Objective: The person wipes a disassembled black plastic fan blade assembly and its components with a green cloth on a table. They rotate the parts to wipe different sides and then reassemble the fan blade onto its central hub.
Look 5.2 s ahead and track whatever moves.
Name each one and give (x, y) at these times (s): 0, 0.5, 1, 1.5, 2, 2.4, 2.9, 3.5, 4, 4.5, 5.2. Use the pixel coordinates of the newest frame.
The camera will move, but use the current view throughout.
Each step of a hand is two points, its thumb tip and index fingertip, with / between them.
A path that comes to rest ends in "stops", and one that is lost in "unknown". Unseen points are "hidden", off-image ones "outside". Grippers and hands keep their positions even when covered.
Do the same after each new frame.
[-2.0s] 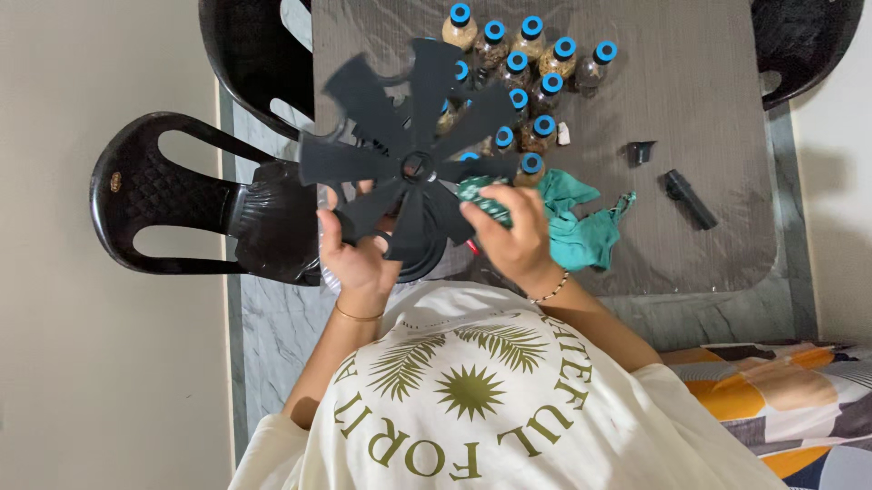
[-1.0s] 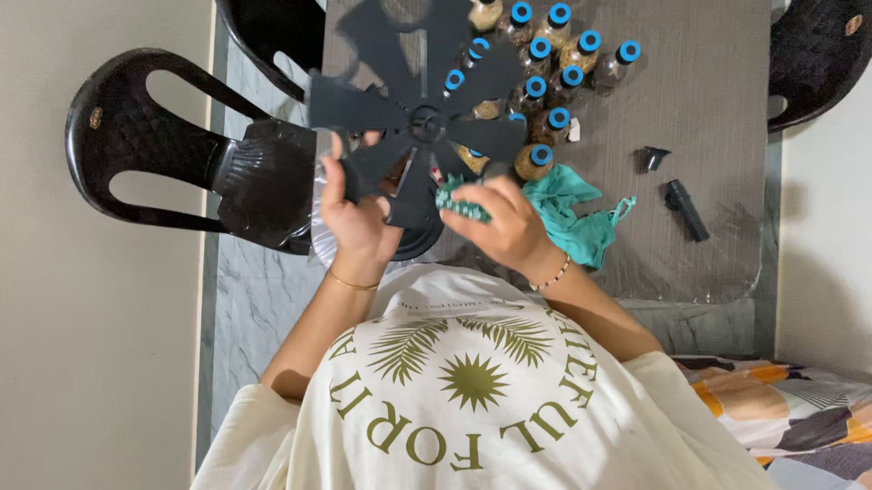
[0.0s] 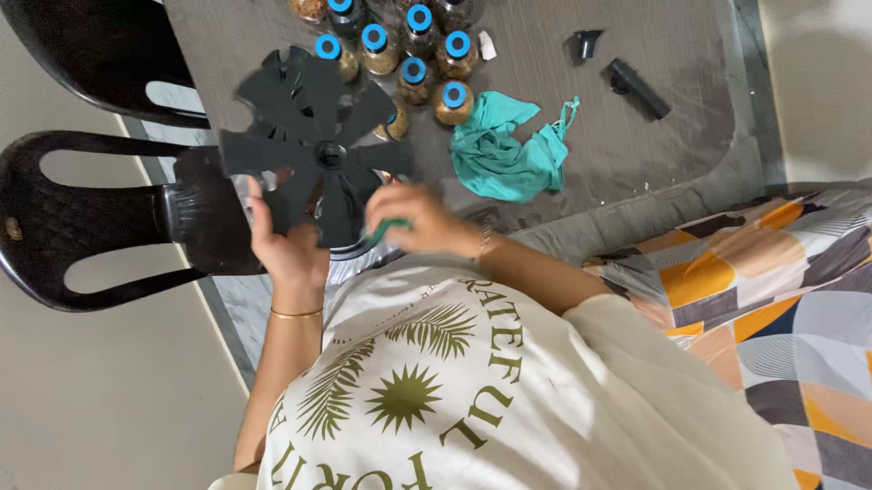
black plastic fan-blade disc: (328, 155) (359, 188) (364, 198) (225, 298) stops
dark green patterned cloth: (388, 229) (388, 225) (387, 222) (387, 219) (339, 245) (329, 226) (338, 208) (300, 251) (303, 214) (297, 226) (310, 270)
black plastic tube: (638, 88) (589, 85) (431, 142) (320, 231) (236, 249) (257, 237) (246, 286) (206, 279) (241, 284) (278, 289) (200, 284)
left hand: (247, 199)/(260, 162) (337, 213)/(340, 195) (385, 221)/(369, 211) (352, 199)/(349, 180) (265, 211)/(301, 180) (301, 209)/(316, 174) (256, 233)/(282, 194) (228, 235)/(270, 202) (250, 274)/(311, 214) (359, 257)/(306, 208) (163, 249)/(208, 232)
right hand: (391, 231)/(380, 234) (589, 97)/(618, 68) (447, 155)/(444, 139) (396, 223)/(359, 194) (359, 290)/(320, 260) (338, 242)/(328, 243) (345, 215)/(326, 189) (317, 247)/(298, 235) (326, 255)/(316, 252) (317, 238)/(309, 227) (334, 303)/(346, 282)

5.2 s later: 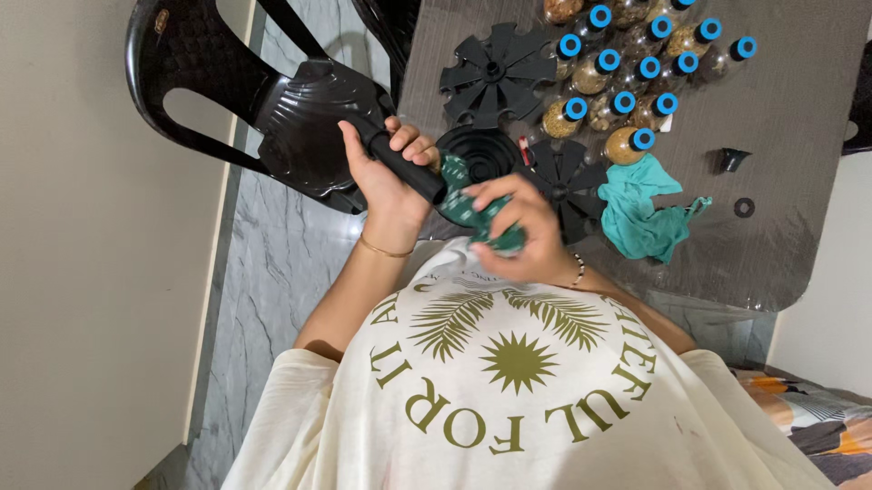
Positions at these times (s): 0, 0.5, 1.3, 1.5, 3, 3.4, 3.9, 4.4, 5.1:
dark green patterned cloth: (474, 207) (456, 177) (456, 209) (476, 226) (713, 220) (676, 204) (668, 201) (624, 199) (713, 211)
black plastic tube: (398, 159) (376, 170) (416, 153) (435, 151) (650, 206) (639, 197) (721, 172) stops
black flared plastic cap: (732, 159) (732, 159) (732, 159) (732, 159) (732, 159) (732, 159) (732, 159) (732, 159) outside
black ring washer: (744, 207) (744, 207) (744, 207) (744, 207) hidden (690, 192) hidden hidden (681, 144)
left hand: (338, 119)/(387, 128) (317, 149)/(377, 151) (354, 136)/(404, 128) (368, 132)/(418, 124) (584, 209)/(586, 190) (614, 206)/(622, 173) (662, 181)/(674, 180) (602, 166)/(615, 168) (642, 163)/(624, 166)
right hand: (474, 246)/(497, 234) (460, 232)/(476, 227) (447, 229)/(444, 176) (463, 228)/(462, 178) (703, 217)/(729, 212) (668, 204)/(671, 190) (666, 192)/(673, 186) (616, 208)/(625, 189) (690, 202)/(696, 210)

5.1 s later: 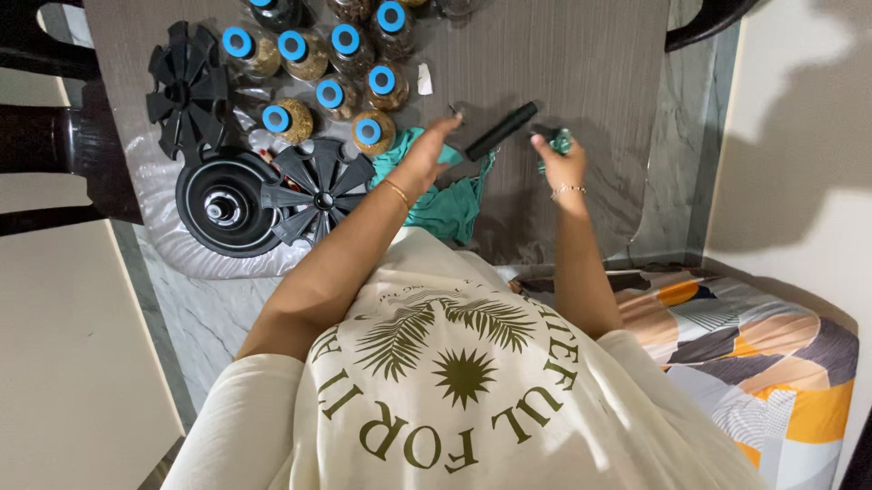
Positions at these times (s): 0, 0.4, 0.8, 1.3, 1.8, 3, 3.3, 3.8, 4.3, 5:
dark green patterned cloth: (559, 143) (482, 166) (420, 163) (354, 203) (353, 213) (365, 237) (367, 252) (358, 250) (380, 233) (381, 251)
black flared plastic cap: (545, 133) (446, 188) (373, 212) (304, 272) (281, 295) (314, 306) (300, 317) (274, 340) (280, 289) (296, 305)
black ring washer: (454, 112) (493, 171) stops
left hand: (457, 117)/(454, 114) (438, 174)/(449, 167) (369, 195)/(369, 199) (324, 243)/(315, 231) (328, 266)/(315, 256) (334, 286)/(335, 274) (336, 281)/(335, 267) (344, 296)/(281, 295) (286, 261)/(248, 215) (336, 263)/(317, 244)
right hand: (533, 138)/(544, 144) (459, 201)/(461, 175) (421, 172)/(405, 140) (347, 210)/(335, 184) (353, 230)/(346, 194) (361, 279)/(351, 230) (375, 271)/(342, 261) (358, 274)/(350, 232) (377, 263)/(372, 226) (388, 264)/(370, 253)

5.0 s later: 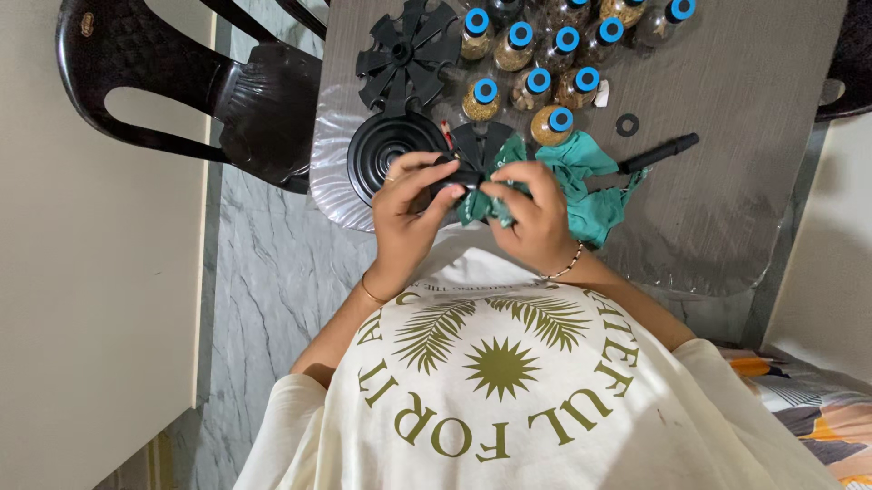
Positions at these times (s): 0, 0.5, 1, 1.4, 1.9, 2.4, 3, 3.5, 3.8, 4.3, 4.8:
dark green patterned cloth: (496, 193) (521, 160) (477, 185) (459, 191) (476, 186) (478, 201) (481, 238) (463, 221) (467, 260) (507, 178) (473, 245)
black flared plastic cap: (461, 176) (459, 192) (444, 171) (436, 169) (441, 172) (455, 173) (447, 177) (445, 192) (437, 208) (470, 187) (490, 201)
left hand: (460, 189)/(453, 163) (452, 185)/(460, 154) (440, 165)/(443, 154) (421, 157)/(431, 150) (433, 161)/(440, 154) (452, 174)/(449, 157) (434, 188)/(441, 132) (438, 167)/(442, 132) (429, 194)/(442, 117) (478, 196)/(472, 170) (482, 223)/(483, 176)
right hand: (495, 211)/(489, 189) (523, 173)/(524, 135) (466, 206)/(467, 190) (467, 210)/(468, 194) (471, 190)/(491, 169) (468, 198)/(473, 184) (461, 213)/(454, 193) (453, 221)/(445, 197) (454, 245)/(446, 230) (485, 190)/(498, 180) (476, 222)/(468, 192)

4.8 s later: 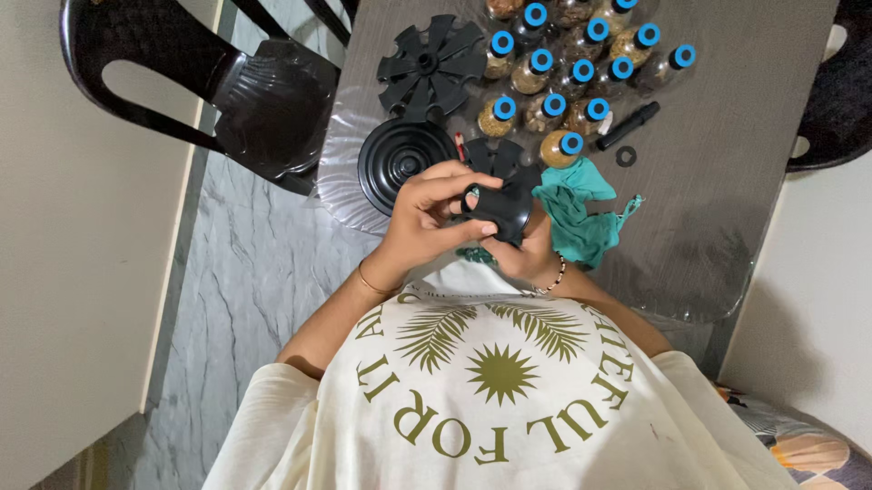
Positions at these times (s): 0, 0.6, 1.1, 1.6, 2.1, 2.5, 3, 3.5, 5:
dark green patterned cloth: (477, 253) (473, 224) (564, 222) (501, 196) (480, 197) (455, 213) (504, 202) (579, 160) (614, 162)
black flared plastic cap: (499, 211) (462, 181) (445, 157) (453, 177) (455, 181) (457, 195) (472, 211) (427, 215) (395, 200)
turquoise cloth: (579, 211) (579, 211) (579, 211) (579, 211) (579, 211) (579, 211) (579, 211) (579, 211) (582, 170)
left hand: (491, 231)/(497, 185) (458, 195)/(464, 161) (438, 169)/(437, 131) (466, 195)/(460, 160) (458, 194)/(461, 163) (429, 159)/(451, 180) (466, 201)/(468, 205) (441, 219)/(426, 201) (409, 196)/(394, 177)
right hand: (482, 231)/(477, 202) (477, 221)/(476, 197) (559, 216)/(540, 175) (481, 219)/(489, 176) (466, 215)/(478, 188) (475, 230)/(463, 214) (470, 231)/(483, 188) (559, 174)/(592, 147) (554, 177)/(564, 175)

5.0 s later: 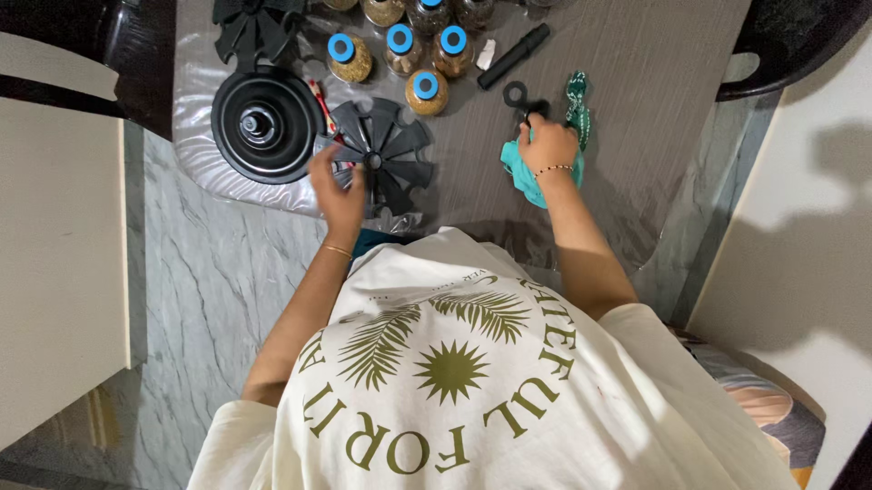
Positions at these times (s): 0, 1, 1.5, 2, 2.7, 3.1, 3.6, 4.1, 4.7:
black flared plastic cap: (343, 173) (394, 167) (427, 163) (403, 175) (429, 170) (452, 167) (470, 170) (466, 155) hidden
turquoise cloth: (538, 166) (429, 174) (401, 194) (400, 207) (431, 246) (497, 190) (522, 138) (515, 136) (535, 131)
left hand: (359, 167)/(339, 148) (429, 178)/(432, 165) (420, 170)/(422, 158) (391, 147)/(403, 162) (425, 134)/(418, 153) (448, 153)/(447, 166) (465, 182)/(479, 169) (472, 160)/(477, 137) (511, 142)/(514, 130)
right hand: (521, 125)/(532, 121) (438, 175)/(444, 158) (428, 173)/(453, 134) (412, 218)/(428, 161) (430, 209)/(432, 164) (457, 185)/(468, 145) (505, 115)/(527, 84) (504, 127)/(514, 108) (575, 111)/(578, 114)

